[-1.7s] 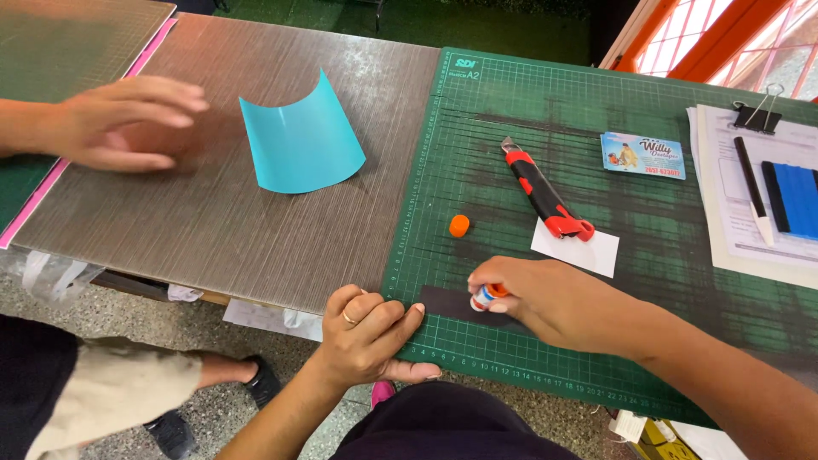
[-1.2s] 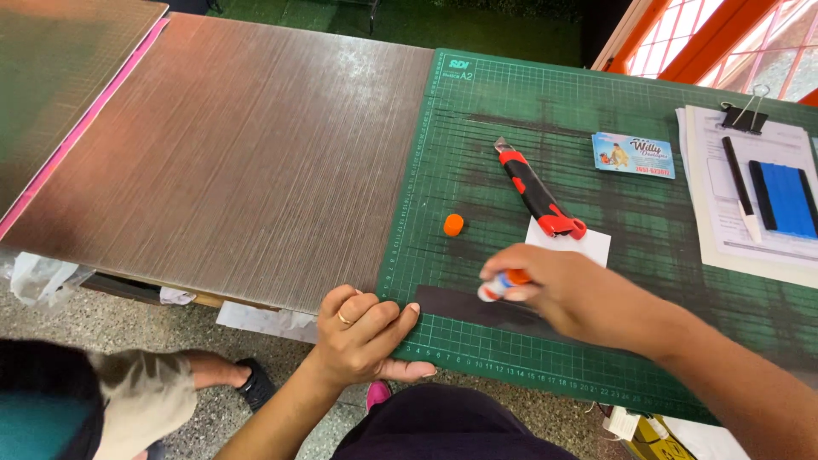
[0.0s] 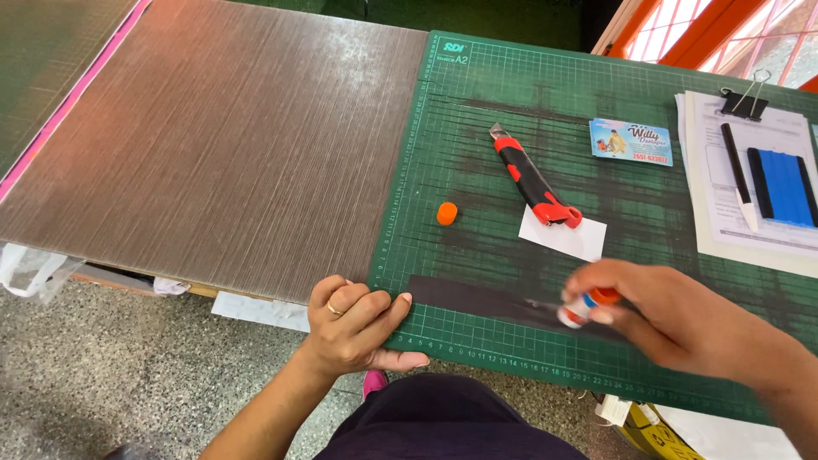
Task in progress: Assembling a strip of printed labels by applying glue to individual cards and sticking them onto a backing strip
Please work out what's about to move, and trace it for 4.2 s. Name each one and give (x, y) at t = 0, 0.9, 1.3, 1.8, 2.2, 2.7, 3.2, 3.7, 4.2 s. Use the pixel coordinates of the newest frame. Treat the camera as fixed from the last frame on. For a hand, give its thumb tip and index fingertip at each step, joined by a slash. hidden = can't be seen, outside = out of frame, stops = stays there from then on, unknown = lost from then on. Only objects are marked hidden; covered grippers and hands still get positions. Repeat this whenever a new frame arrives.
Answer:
orange and white glue stick: (587, 305) (502, 313) (572, 305) (603, 312) (568, 301) (545, 308) (573, 303) (632, 323) (654, 341)
right hand: (598, 310)/(565, 302) (517, 313)/(512, 320) (583, 309)/(559, 311) (607, 311)/(585, 312) (577, 305)/(558, 305) (554, 317)/(527, 302) (591, 308)/(553, 287) (647, 326)/(611, 316) (660, 346)/(633, 343)

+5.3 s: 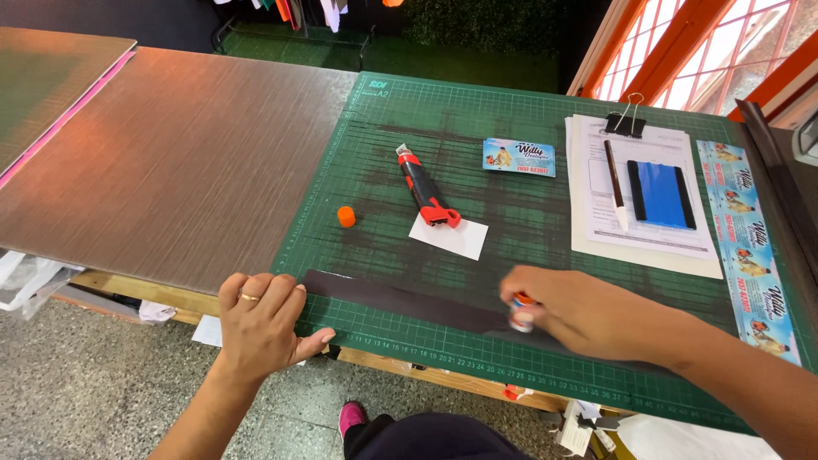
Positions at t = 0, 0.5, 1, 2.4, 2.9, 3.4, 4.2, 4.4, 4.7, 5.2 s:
orange and white glue stick: (523, 310) (529, 312) (528, 323) (547, 325) (580, 311) (591, 320) (613, 353) (566, 346) (618, 353) (604, 333)
left hand: (331, 332)/(298, 298) (331, 329)/(298, 298) (328, 325)/(298, 298) (324, 320)/(298, 300) (321, 321)/(297, 301) stops
right hand: (517, 309)/(506, 303) (535, 308)/(534, 319) (533, 321)/(534, 327) (563, 330)/(540, 314) (586, 314)/(567, 303) (596, 324)/(590, 322) (611, 345)/(612, 359) (579, 342)/(582, 355) (623, 351)/(611, 351) (618, 337)/(601, 333)

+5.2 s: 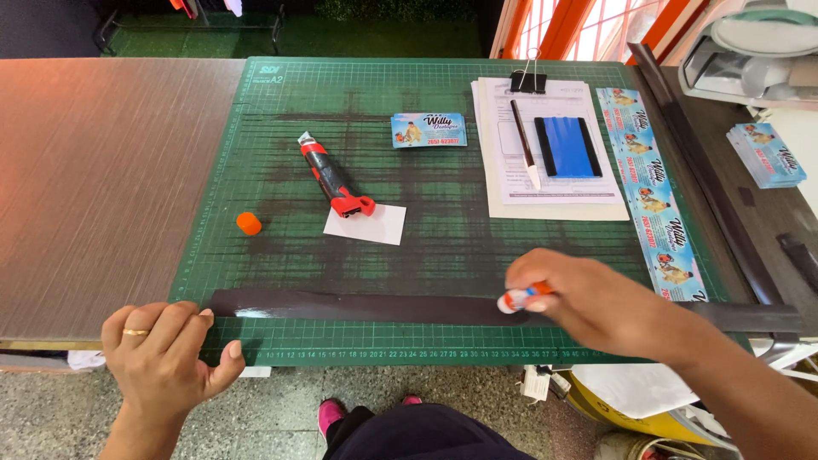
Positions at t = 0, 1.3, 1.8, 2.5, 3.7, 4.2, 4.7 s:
orange and white glue stick: (524, 296) (535, 298) (520, 315) hidden (580, 202) (552, 214) (550, 224)
blue printed Willy card: (429, 130) (429, 130) (429, 130) (429, 130) (429, 130) (435, 130) (424, 317)
left hand: (233, 341)/(209, 326) (227, 335)/(202, 324) (227, 337)/(200, 325) (231, 340)/(203, 326) (327, 188)/(319, 186) (406, 136)/(405, 142) (412, 338)/(402, 319)
right hand: (536, 298)/(523, 296) (542, 292)/(540, 299) (535, 308)/(536, 316) (549, 317)/(539, 325) (572, 219)/(573, 198) (545, 237)/(561, 202) (528, 390)/(526, 336)

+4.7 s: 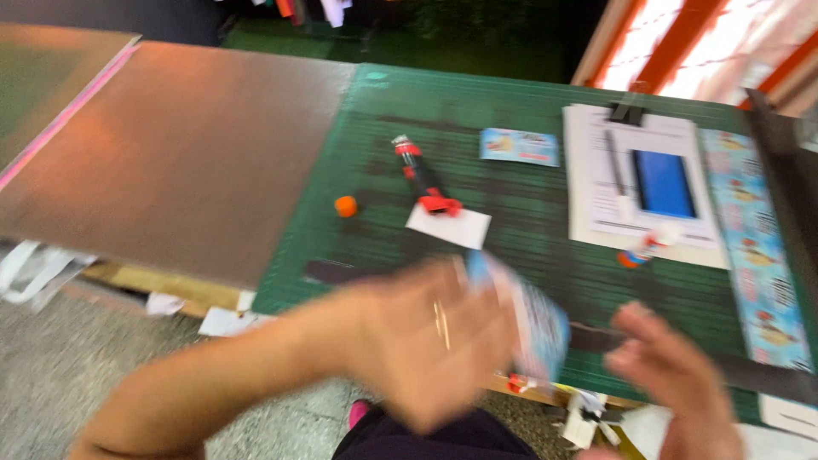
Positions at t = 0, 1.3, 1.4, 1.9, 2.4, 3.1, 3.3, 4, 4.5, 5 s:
blue printed Willy card: (521, 317) (365, 249) (375, 240) (318, 267) (322, 269) (321, 269) (322, 270) (325, 272) stops
left hand: (505, 335)/(496, 316) (203, 235)/(222, 238) (211, 233)/(231, 235) (241, 234)/(262, 233) (245, 247)/(272, 242) (251, 247)/(274, 246) (249, 247)/(273, 246) (249, 248)/(274, 246) (254, 258)/(281, 252) (274, 286)/(294, 272)
right hand: (606, 414)/(612, 361) (386, 280)/(376, 257) (393, 271)/(384, 250) (341, 293)/(329, 281) (342, 294)/(332, 287) (336, 294)/(330, 290) stops

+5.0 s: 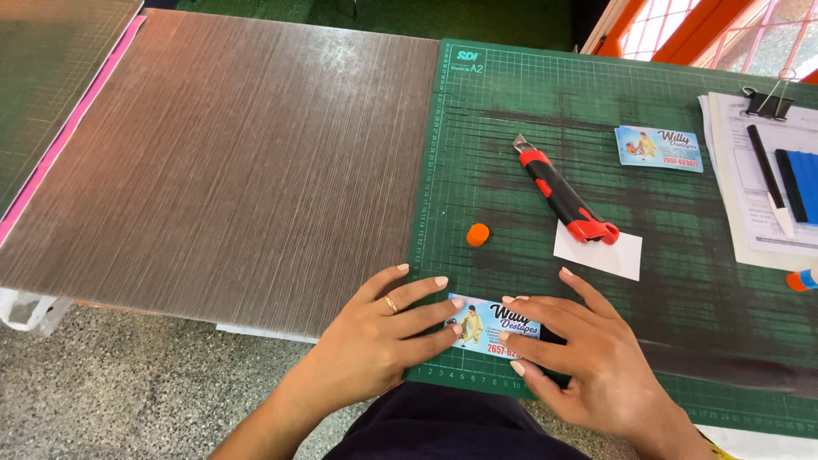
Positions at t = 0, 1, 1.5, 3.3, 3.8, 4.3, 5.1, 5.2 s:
blue printed Willy card: (493, 327) (493, 329) (490, 331) (468, 329) stops
blue printed Willy card: (660, 149) (660, 149) (660, 149) outside (566, 368) (560, 345) stops
left hand: (418, 341)/(458, 331) (419, 333)/(435, 340) (424, 341)/(452, 329) outside/(595, 453) (526, 363)/(523, 329) (505, 351)/(504, 338) stops
right hand: (516, 357)/(505, 349) (451, 374)/(438, 319) (414, 422)/(482, 320) outside (587, 410)/(587, 377) (578, 372)/(572, 361) (577, 369)/(566, 361) (577, 369)/(565, 360)

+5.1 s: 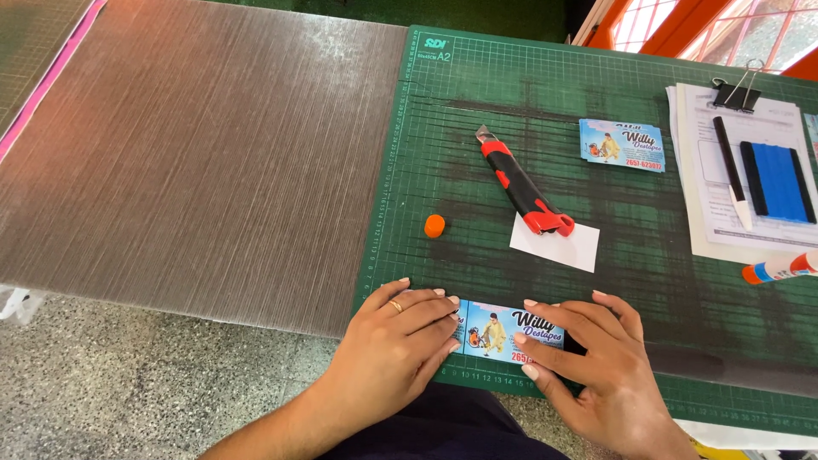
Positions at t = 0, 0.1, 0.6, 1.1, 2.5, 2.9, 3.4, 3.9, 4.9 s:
long black backing strip: (693, 363) (693, 363) (693, 363) (693, 363) (693, 363) (693, 363) (693, 363) (693, 363) (653, 354)
blue printed Willy card: (419, 323) (419, 323) (419, 323) (419, 323) (419, 323) (419, 323) (419, 323) (419, 323) (386, 307)
blue printed Willy card: (514, 333) (514, 334) (515, 333) (515, 335) (516, 335) (516, 336) (522, 338) (519, 337) (478, 327)
left hand: (457, 342)/(457, 326) (458, 343)/(458, 326) (459, 340)/(457, 326) (458, 340)/(458, 325) (459, 340)/(459, 326) (459, 341)/(471, 325) (449, 345)/(472, 336) (445, 346)/(478, 333) (440, 353)/(470, 334)
right hand: (528, 359)/(517, 351) (528, 359)/(516, 351) (528, 360)/(516, 351) (528, 361)/(516, 352) (534, 364)/(518, 355) (536, 362)/(519, 356) (435, 450)/(475, 321) (476, 426)/(534, 325) (629, 157)/(626, 165)

